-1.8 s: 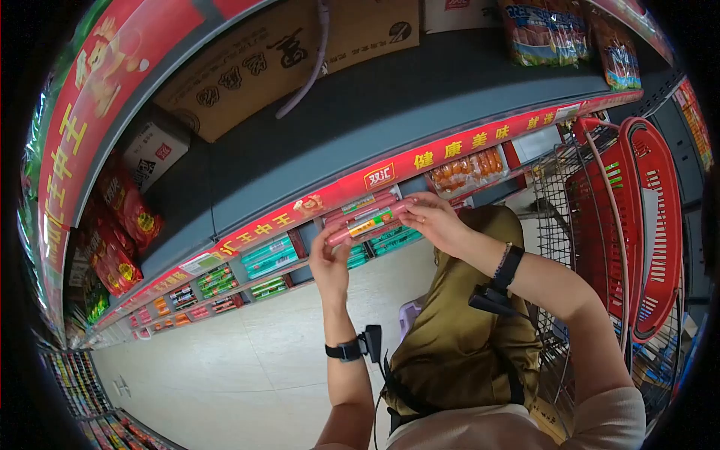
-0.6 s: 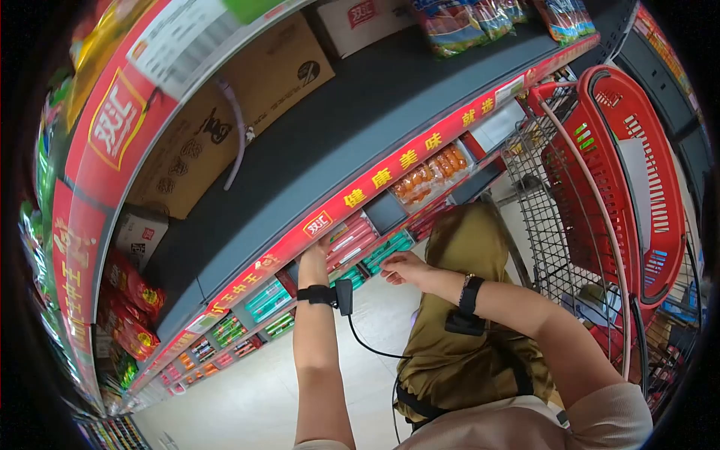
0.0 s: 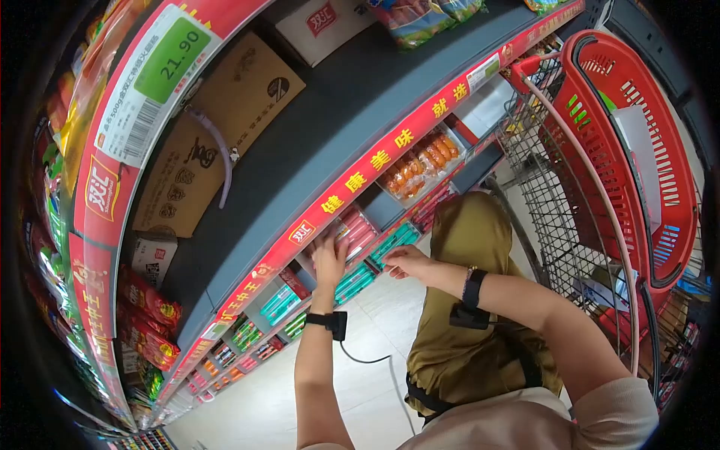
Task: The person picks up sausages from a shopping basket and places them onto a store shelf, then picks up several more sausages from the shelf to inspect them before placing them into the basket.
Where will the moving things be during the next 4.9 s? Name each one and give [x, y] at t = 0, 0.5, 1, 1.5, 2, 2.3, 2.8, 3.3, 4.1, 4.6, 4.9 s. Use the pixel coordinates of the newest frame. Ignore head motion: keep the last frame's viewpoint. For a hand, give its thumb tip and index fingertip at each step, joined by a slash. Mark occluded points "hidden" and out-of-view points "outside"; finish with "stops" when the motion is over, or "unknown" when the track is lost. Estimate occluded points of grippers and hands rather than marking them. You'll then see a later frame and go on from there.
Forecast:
pair of pink sausage sticks: hidden hidden hidden hidden hidden hidden [647, 179] [591, 269] [330, 322] [333, 306] [344, 267]
left hand: [346, 239]/[329, 225] [341, 258]/[335, 246] [313, 240]/[309, 233] [358, 250]/[357, 239] [635, 241]/[641, 208] [663, 247]/[666, 235] [669, 247]/[670, 238] [558, 238]/[558, 209] [301, 336]/[301, 310] [304, 319]/[313, 313] [320, 281]/[330, 278]
right hand: [382, 260]/[382, 262] [383, 260]/[384, 261] [380, 261]/[382, 262] [367, 242]/[364, 242] [662, 186]/[646, 185] [638, 179]/[632, 179] [643, 192]/[635, 178] [600, 321]/[569, 302] [365, 290]/[368, 283] [353, 272]/[362, 277] [364, 242]/[369, 238]

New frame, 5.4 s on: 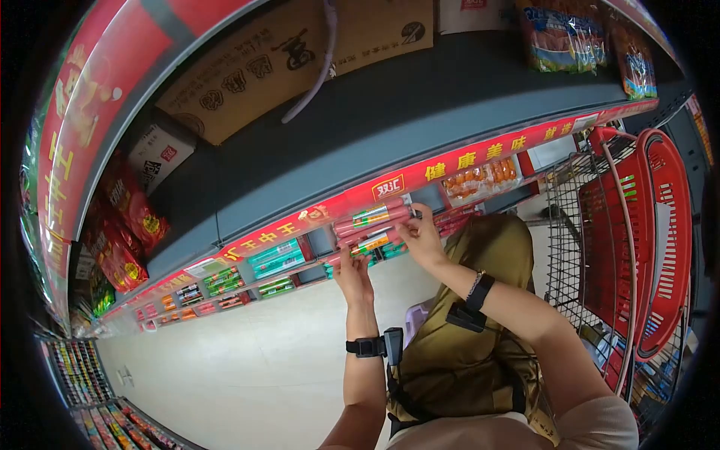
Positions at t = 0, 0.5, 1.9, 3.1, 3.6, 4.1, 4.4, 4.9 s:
pair of pink sausage sticks: [372, 238] [372, 235] [377, 217] hidden hidden hidden hidden hidden
left hand: [342, 247]/[348, 249] [339, 252]/[334, 249] [390, 228]/[376, 206] [364, 203]/[355, 179] [354, 174]/[340, 153] [364, 176]/[352, 155] [383, 167]/[358, 153] [386, 179]/[359, 158]
right hand: [398, 225]/[405, 212] [412, 227]/[412, 216] [455, 246]/[448, 242] [471, 239]/[460, 235] [469, 237]/[462, 231] stops

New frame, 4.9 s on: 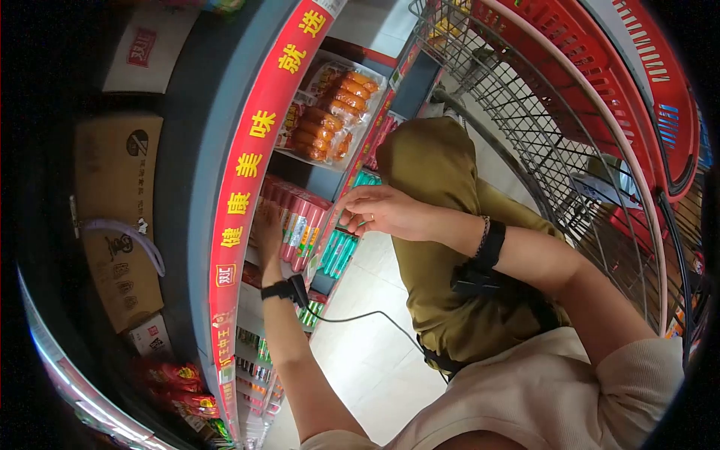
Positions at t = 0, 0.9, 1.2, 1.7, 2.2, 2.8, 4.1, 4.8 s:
pink sausage stick: hidden hidden hidden hidden hidden [574, 50] [334, 330] [308, 239]
left hand: [274, 203]/[248, 204] [237, 217]/[222, 209] [245, 200]/[229, 196] [314, 218]/[295, 202] unknown
right hand: [350, 205]/[340, 209] [354, 214]/[345, 218] [353, 207]/[343, 211] [336, 215]/[325, 218] unknown

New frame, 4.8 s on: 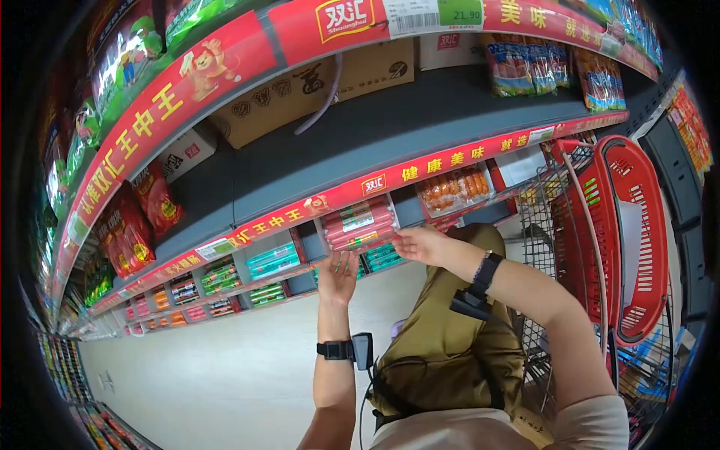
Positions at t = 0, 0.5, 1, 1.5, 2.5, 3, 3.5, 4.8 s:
pink sausage stick: hidden hidden [610, 279] [652, 268] [389, 261] [366, 235] stops
left hand: [330, 251]/[338, 250] [466, 220]/[478, 214] [630, 284]/[636, 280] [629, 289]/[636, 277] [367, 266]/[375, 267] [349, 245]/[352, 240] [570, 243]/[577, 238] [586, 261]/[594, 250]
right hand: [397, 229]/[396, 234] [600, 192]/[587, 198] [611, 295]/[613, 292] [663, 281]/[650, 278] [417, 245]/[416, 244] [401, 238]/[401, 238] [616, 181]/[610, 184] [619, 289]/[623, 275]

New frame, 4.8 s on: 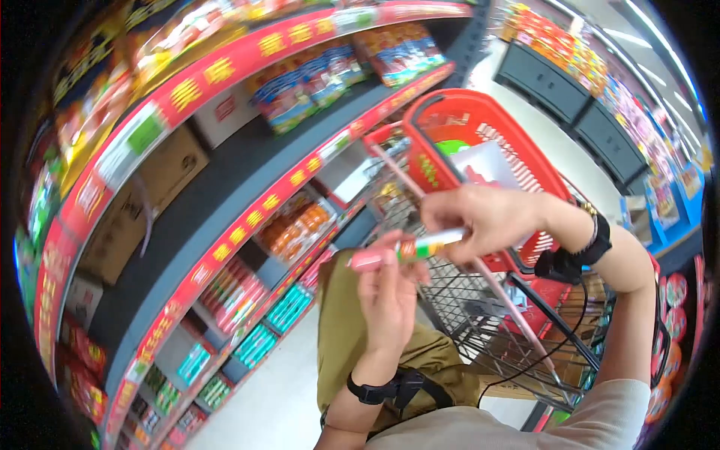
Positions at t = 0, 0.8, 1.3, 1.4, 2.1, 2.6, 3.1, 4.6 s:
pink sausage stick: [419, 246] [248, 319] [236, 311] [236, 311] hidden hidden hidden hidden
pink sausage stick: hidden hidden hidden hidden hidden [480, 205] [475, 171] [238, 324]
left hand: [384, 254]/[398, 234] [242, 330]/[245, 327] [238, 318]/[243, 311] [246, 311]/[250, 302] [282, 264]/[268, 251] [496, 239]/[497, 221] [474, 234]/[467, 211] [238, 322]/[240, 325]
right hand: [449, 256]/[449, 238] [264, 291]/[267, 297] [261, 297]/[265, 300] [262, 297]/[267, 298] [491, 150]/[487, 153] [473, 202]/[479, 197] [479, 141]/[472, 147] [250, 320]/[260, 313]

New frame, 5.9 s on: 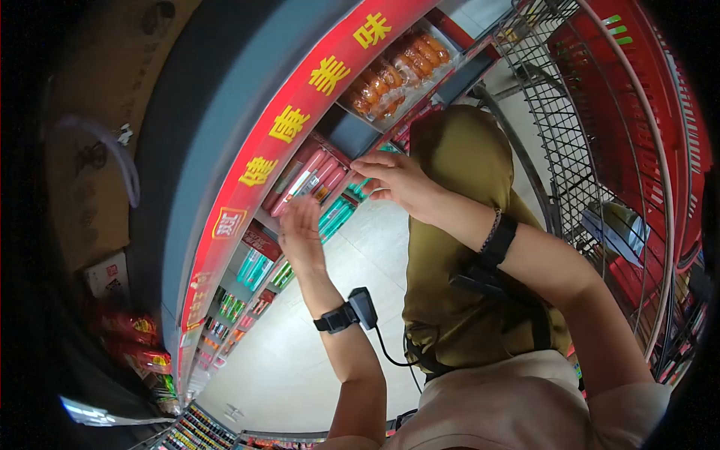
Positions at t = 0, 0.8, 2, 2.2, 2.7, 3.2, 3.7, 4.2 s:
pink sausage stick: hidden hidden [668, 344] [423, 336] [349, 260] [351, 253] stops

